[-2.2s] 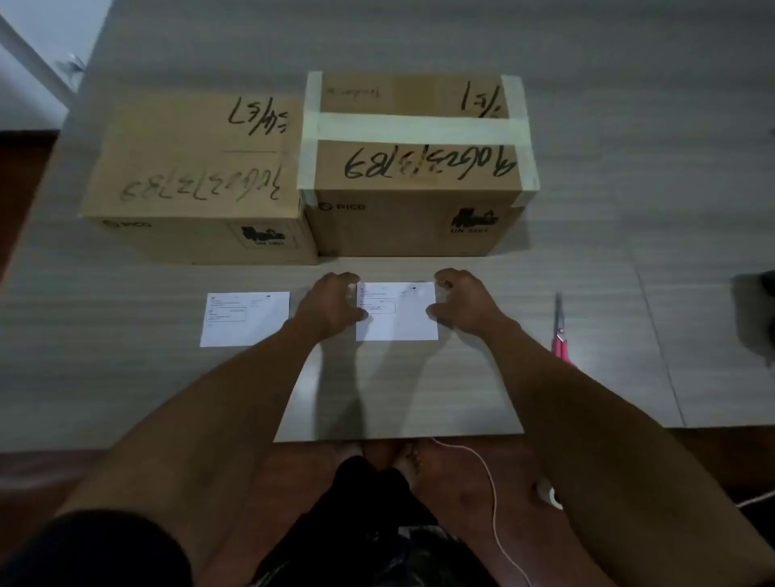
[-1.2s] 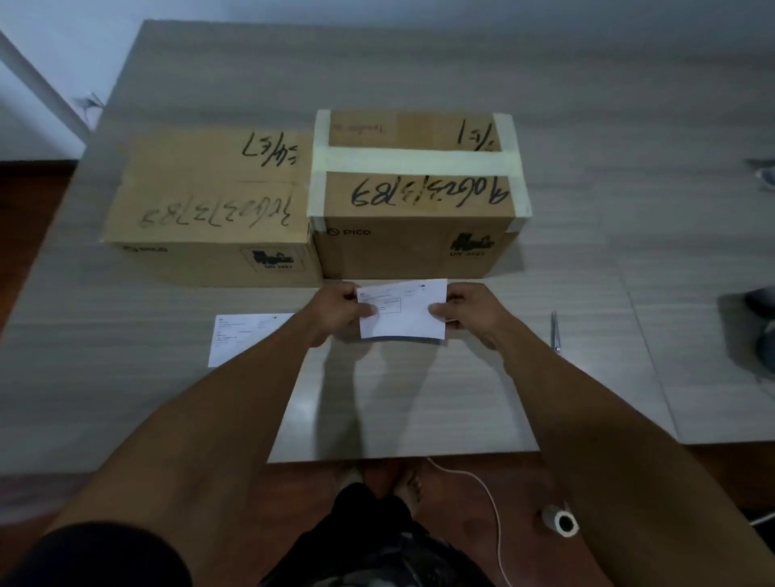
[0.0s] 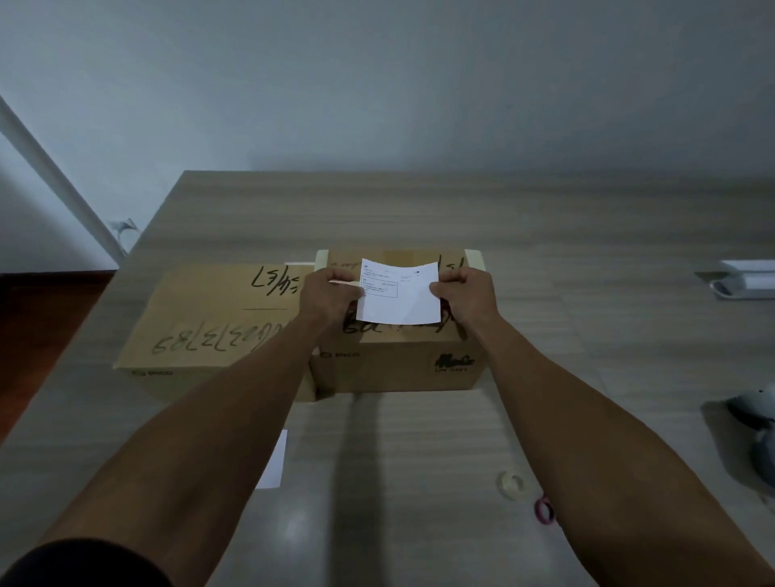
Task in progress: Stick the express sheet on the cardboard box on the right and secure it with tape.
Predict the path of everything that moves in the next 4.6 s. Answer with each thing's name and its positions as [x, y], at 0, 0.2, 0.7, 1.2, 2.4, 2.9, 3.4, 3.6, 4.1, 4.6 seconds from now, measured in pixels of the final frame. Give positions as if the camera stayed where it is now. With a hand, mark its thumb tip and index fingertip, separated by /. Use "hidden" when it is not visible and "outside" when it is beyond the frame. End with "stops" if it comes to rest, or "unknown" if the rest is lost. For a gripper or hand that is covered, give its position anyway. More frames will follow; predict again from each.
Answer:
small roll of clear tape: [511, 485] [511, 485] [511, 485] [511, 485] [519, 485] [492, 416] [417, 317] [387, 298] [375, 290] [376, 264]
pink-handled scissors: [542, 503] [542, 503] [542, 503] [542, 503] [563, 486] [570, 424] [502, 326] [472, 303] [454, 317] [454, 331]
left hand: [362, 299]/[353, 288] [359, 287]/[355, 278] [361, 299]/[369, 282] [424, 315]/[426, 308] [520, 504]/[516, 483] [498, 430]/[490, 412] [423, 333]/[414, 320] [389, 314]/[385, 300] [370, 304]/[372, 291] [372, 278]/[374, 261]
right hand: [434, 290]/[439, 285] [432, 286]/[435, 277] [433, 287]/[428, 287] [496, 314]/[492, 302] [550, 483]/[563, 491] [543, 420]/[558, 422] [482, 332]/[493, 332] [460, 314]/[466, 324] [458, 292]/[457, 289] [385, 277]/[391, 236]

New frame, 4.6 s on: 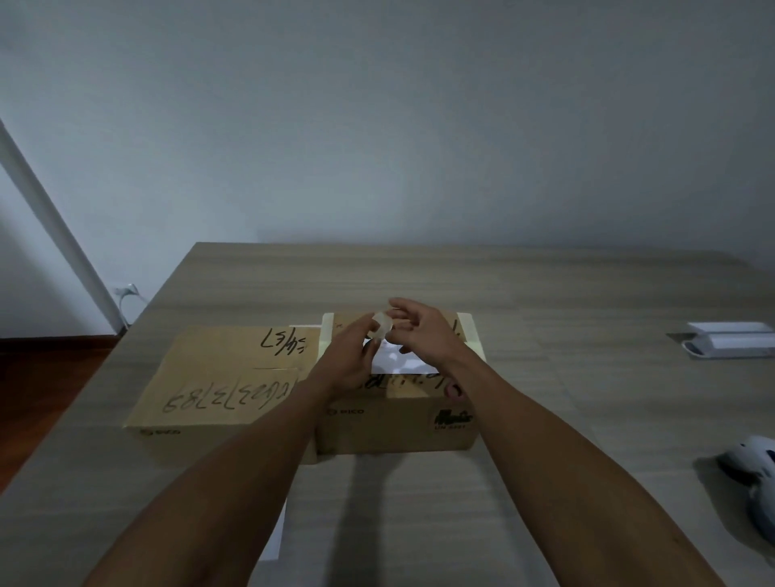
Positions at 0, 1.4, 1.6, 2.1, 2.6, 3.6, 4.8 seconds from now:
small roll of clear tape: [380, 326] [385, 329] [383, 329] [384, 328] [389, 329] [389, 331] [388, 344]
left hand: [377, 338]/[378, 323] [381, 333]/[379, 331] [380, 333]/[379, 333] [380, 337]/[381, 332] [384, 340]/[387, 334] [391, 331]/[386, 336] [392, 331]/[374, 346]
right hand: [389, 336]/[393, 300] [397, 333]/[396, 310] [399, 333]/[395, 309] [399, 331]/[398, 308] [409, 319]/[398, 313] [412, 316]/[397, 316] [411, 299]/[406, 300]

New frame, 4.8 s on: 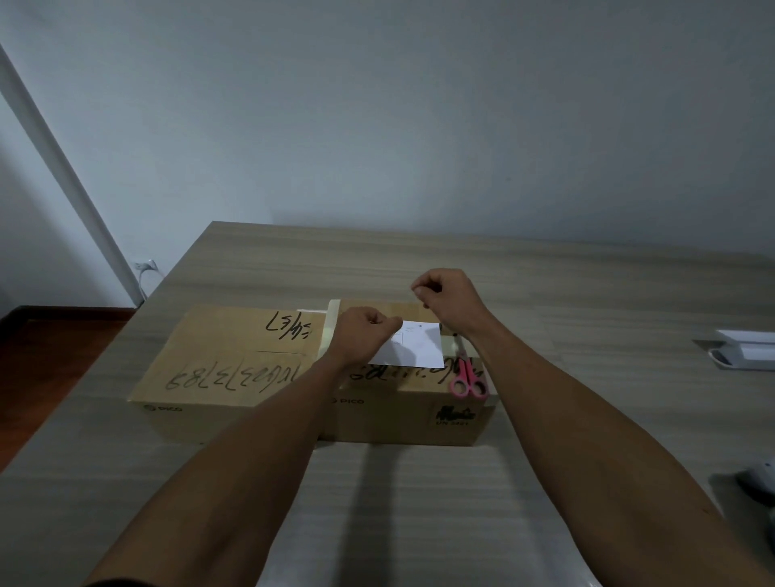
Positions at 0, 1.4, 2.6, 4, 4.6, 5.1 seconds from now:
small roll of clear tape: [391, 335] [403, 339] [384, 339] [380, 338] [396, 339] [407, 346]
pink-handled scissors: [464, 363] [464, 363] [448, 321] [439, 330] [463, 351] [459, 359]
left hand: [396, 322]/[376, 336] [413, 328]/[410, 294] [390, 326]/[387, 287] [390, 331]/[396, 292] [402, 331]/[395, 283] [414, 337]/[406, 282]
right hand: [418, 290]/[413, 291] [433, 292]/[446, 300] [444, 344]/[471, 345] [451, 350]/[466, 352] [469, 379]/[476, 380] [424, 298]/[408, 292]

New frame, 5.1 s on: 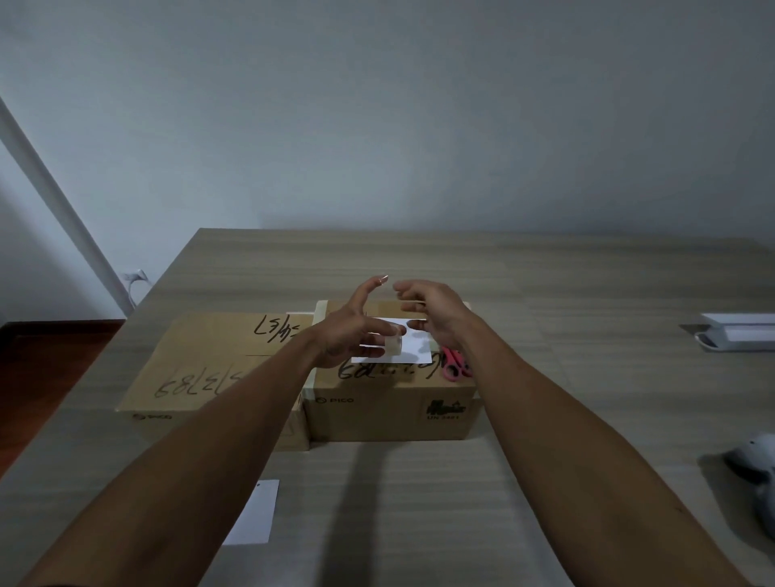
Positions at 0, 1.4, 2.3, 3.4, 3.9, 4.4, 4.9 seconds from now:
small roll of clear tape: [392, 343] [340, 330] [346, 330] hidden hidden hidden hidden
short strip of clear tape: [389, 288] [366, 297] [368, 306] [367, 312] [364, 311] stops
left hand: [398, 333]/[389, 279] [329, 320]/[338, 312] [361, 305]/[358, 310] [358, 312]/[354, 319] [363, 309]/[350, 314] [363, 315]/[342, 315] [361, 316]/[341, 313]
right hand: [407, 295]/[392, 289] [379, 296]/[376, 303] [377, 306]/[378, 313] [376, 311]/[384, 318] [370, 309]/[386, 306] [374, 318]/[386, 304] [375, 318]/[382, 307]

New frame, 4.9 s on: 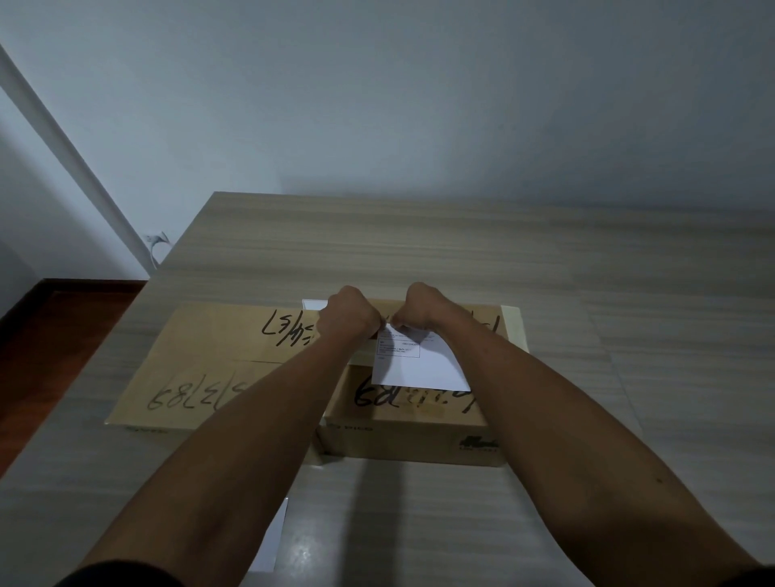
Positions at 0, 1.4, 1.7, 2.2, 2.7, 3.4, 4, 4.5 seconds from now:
small roll of clear tape: hidden hidden [403, 336] [418, 364] [425, 371] [424, 365] [441, 363] [450, 365]
left hand: [386, 322]/[362, 317] [376, 292]/[371, 267] [396, 325]/[393, 282] [413, 356]/[415, 308] [431, 364]/[423, 316] [418, 337]/[423, 336] [456, 338]/[441, 355] [466, 349]/[457, 310]
right hand: [404, 325]/[413, 316] [423, 283]/[436, 303] [435, 298]/[432, 303] [439, 340]/[434, 346] [427, 361]/[422, 350] [440, 318]/[442, 318] [450, 304]/[451, 304] [452, 301]/[454, 298]

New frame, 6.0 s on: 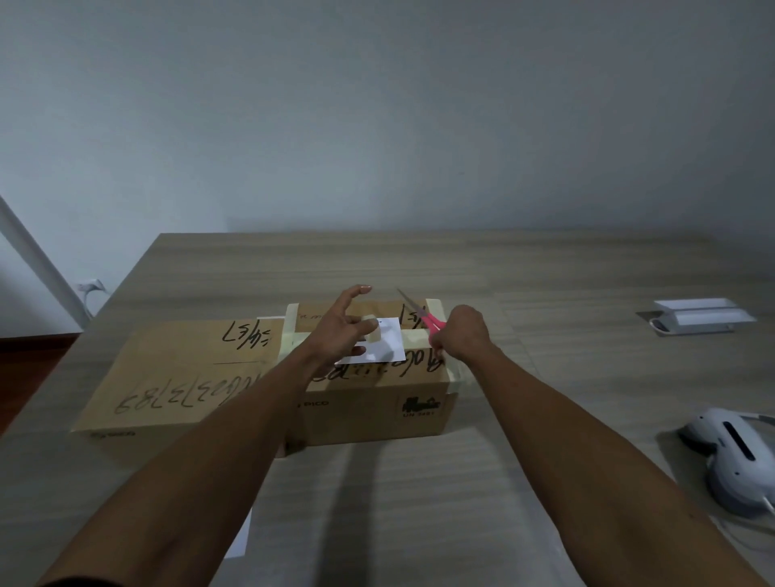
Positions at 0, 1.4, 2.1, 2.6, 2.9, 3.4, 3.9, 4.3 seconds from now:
small roll of clear tape: [372, 329] [366, 343] [369, 344] [374, 352] [379, 350] [364, 349] [349, 318] [365, 319]
pink-handled scissors: [427, 318] [415, 336] [438, 332] [430, 351] stops
left hand: [375, 322]/[372, 288] [374, 338]/[382, 303] [377, 332]/[374, 293] [385, 338]/[375, 286] [389, 338]/[375, 280] [373, 334]/[367, 285] [339, 304]/[343, 295] [380, 285]/[375, 299]
right hand: [433, 346]/[445, 337] [432, 355]/[438, 356] [434, 354]/[456, 346] [410, 313]/[417, 321] [382, 290]/[385, 312] [383, 293]/[385, 296] [396, 283]/[394, 284] [396, 297]/[398, 302]

